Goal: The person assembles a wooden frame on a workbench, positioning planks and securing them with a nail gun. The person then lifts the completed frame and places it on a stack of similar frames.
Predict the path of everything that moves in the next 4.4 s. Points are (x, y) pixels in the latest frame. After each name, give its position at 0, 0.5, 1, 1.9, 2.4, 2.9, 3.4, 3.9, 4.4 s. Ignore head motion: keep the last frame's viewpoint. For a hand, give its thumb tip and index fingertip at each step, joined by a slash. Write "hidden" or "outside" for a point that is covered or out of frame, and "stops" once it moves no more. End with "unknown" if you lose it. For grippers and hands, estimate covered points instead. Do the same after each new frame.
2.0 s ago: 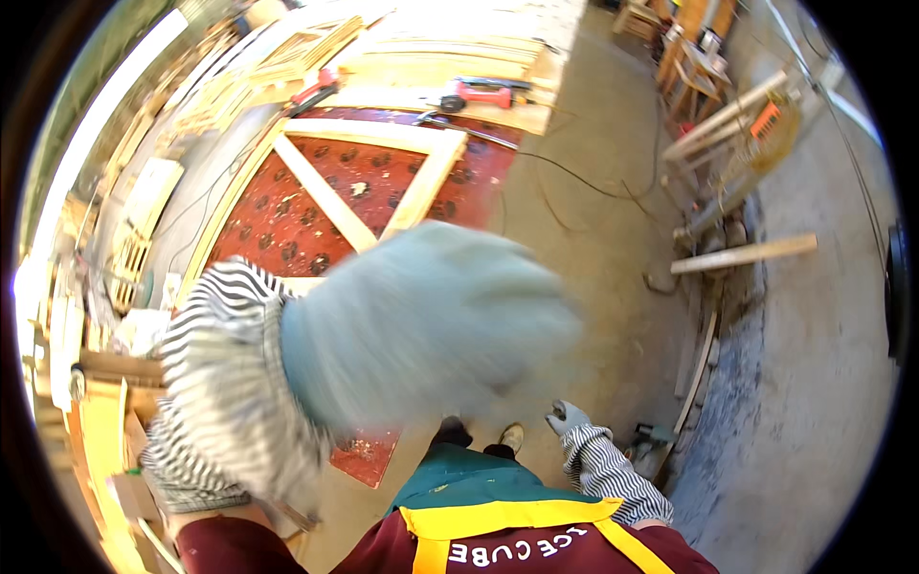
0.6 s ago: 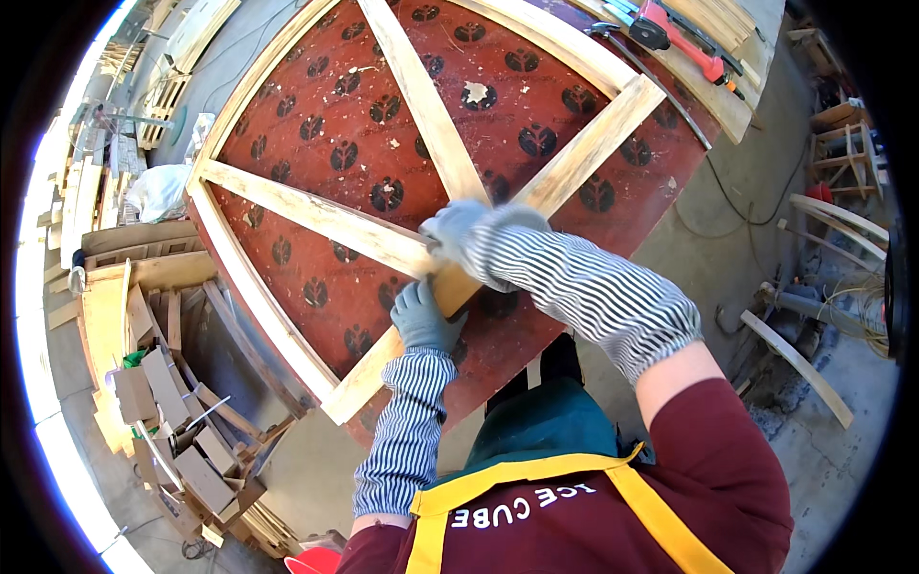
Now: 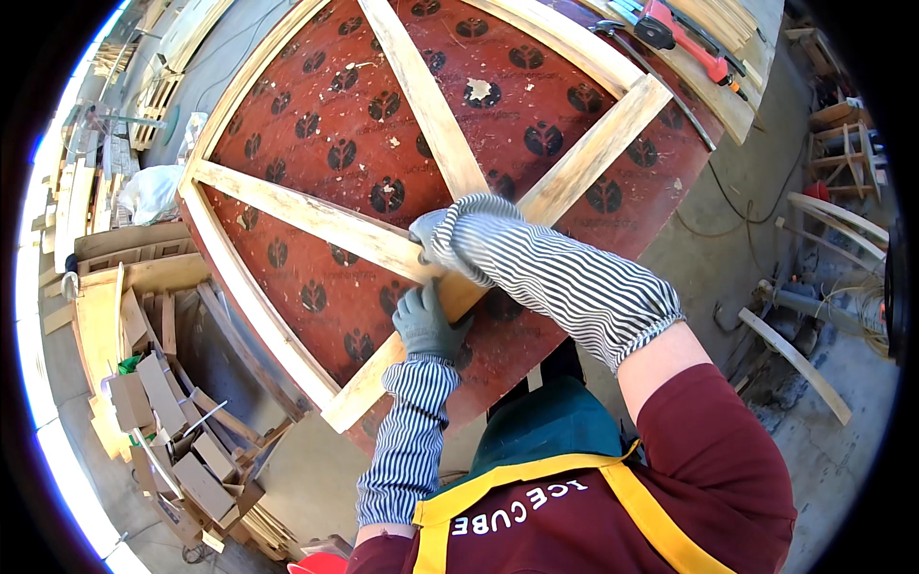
right hand: (423, 263)/(423, 246) (427, 262)/(425, 245) (428, 257)/(424, 238) (421, 259)/(421, 246) (472, 188)/(488, 169) (466, 185)/(476, 165) (470, 184)/(478, 165) (471, 195)/(476, 173) (471, 199)/(477, 180)

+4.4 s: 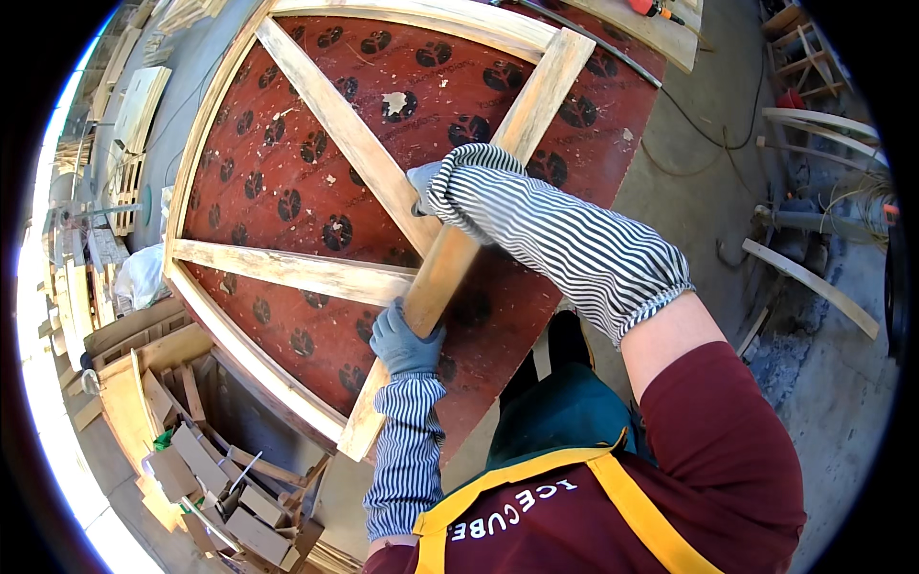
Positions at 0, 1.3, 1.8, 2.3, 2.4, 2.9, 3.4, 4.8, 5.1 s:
long wooden plank: (454, 251) (452, 257) (452, 237) (451, 205) (448, 206) (449, 212) (439, 213) (446, 220) (450, 242)
left hand: (438, 322)/(397, 298) (442, 324)/(400, 297) (432, 323)/(390, 301) (417, 330)/(375, 307) (417, 332)/(374, 308) (420, 334)/(377, 310) (413, 336)/(370, 311) (420, 334)/(376, 310) (427, 327)/(387, 304)
right hand: (417, 212)/(420, 190) (410, 211)/(422, 186) (402, 131)/(405, 102) (474, 262)/(469, 240) (468, 264)/(460, 245) (468, 254)/(466, 237) (440, 233)/(427, 208) (443, 318)/(422, 275) (532, 286)/(524, 252)

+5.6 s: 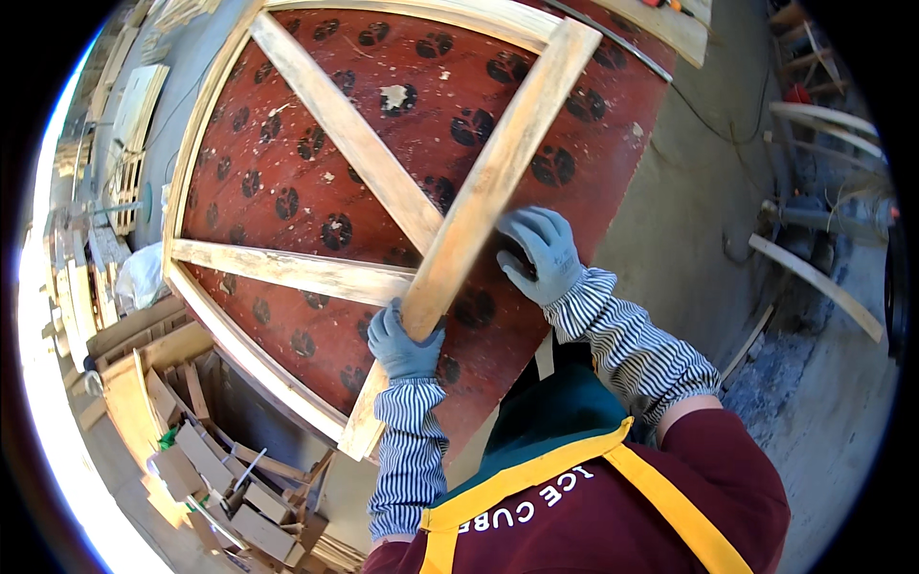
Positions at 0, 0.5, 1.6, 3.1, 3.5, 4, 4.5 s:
long wooden plank: (459, 237) (459, 236) (478, 281) (458, 278) stops
left hand: (437, 320)/(397, 302) (468, 295)/(409, 264) (348, 442)/(354, 446) (458, 332)/(405, 300) stops
right hand: (508, 257)/(507, 223) (515, 137)/(508, 97) (612, 37)/(619, 47) (454, 211)/(434, 158) (451, 211)/(433, 161) (446, 213)/(431, 163) (443, 211)/(428, 163)

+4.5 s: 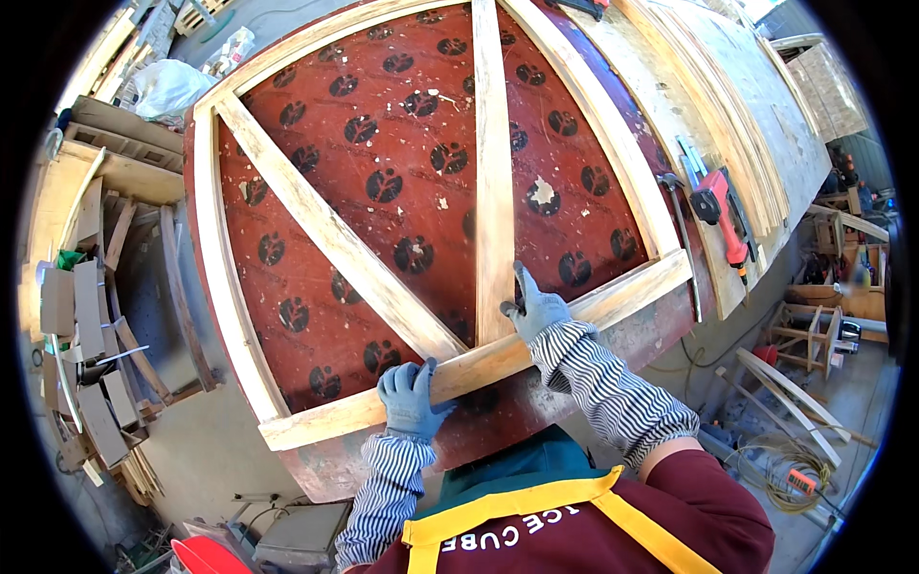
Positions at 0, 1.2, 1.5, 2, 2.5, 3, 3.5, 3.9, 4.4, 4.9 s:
long wooden plank: (485, 364) (491, 359) (503, 356) (510, 354) (512, 351) (507, 354) (515, 354) (317, 306) stops
wooden brace plank with angled ends: (494, 172) (497, 197) (488, 194) (484, 190) (484, 188) (486, 186) (483, 157) (460, 149) stops
left hand: (449, 404)/(432, 360) (486, 394)/(475, 349) (493, 386)/(483, 337) (495, 376)/(494, 335) (493, 371)/(494, 337) (498, 368)/(473, 322) (494, 345)/(474, 310) (494, 312)/(471, 286) (452, 159)/(440, 130) (448, 165)/(439, 132)
right hand: (507, 309)/(522, 263) (518, 317)/(521, 299) (513, 312)/(520, 300) (498, 277)/(511, 262) (499, 281)/(512, 268) (500, 286)/(515, 273) (500, 305)/(513, 294) (597, 242)/(603, 223) outside outside

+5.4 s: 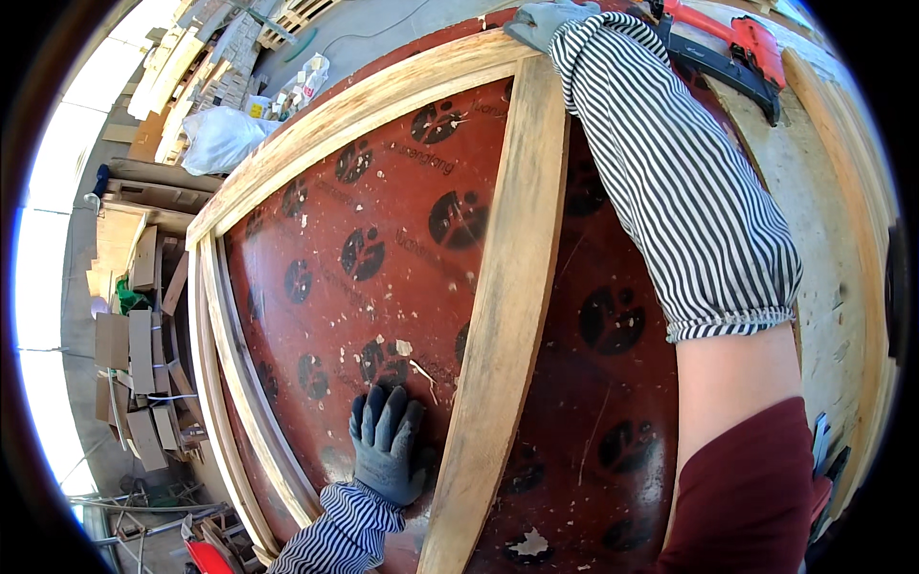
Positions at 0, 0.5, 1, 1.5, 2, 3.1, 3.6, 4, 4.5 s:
red nail gun: (821, 491) (821, 491) (821, 491) (797, 483) (814, 502) outside outside outside outside
long wooden plank: (265, 566) (265, 566) (265, 566) (265, 566) outside hidden outside outside outside
left hand: (427, 452)/(416, 406) (427, 453)/(415, 407) (405, 419)/(401, 386) (385, 494)/(377, 474) outside unknown
right hand: (504, 32)/(520, 23) (511, 14)/outside (746, 459)/(791, 407) (764, 547)/(803, 522) (783, 556)/(817, 524) outside outside outside outside

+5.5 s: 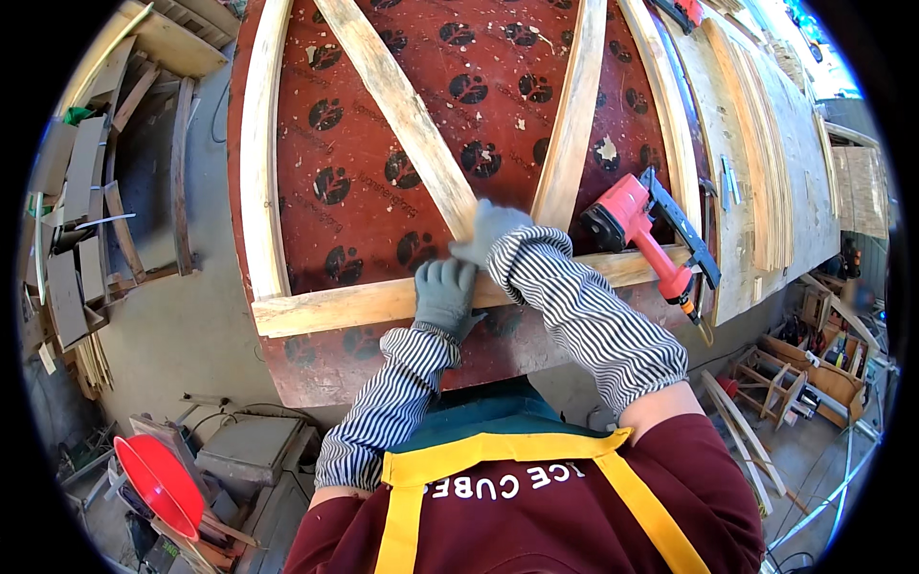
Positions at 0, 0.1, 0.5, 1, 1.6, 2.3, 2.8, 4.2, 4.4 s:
wooden brace plank with angled ends: (406, 115) (402, 114) (389, 91) (405, 117) stops
right hand: (457, 247)/(492, 215) (458, 247)/(492, 217) (457, 255)/(492, 221) (498, 231)/(522, 199) (642, 248)/(665, 201) unknown

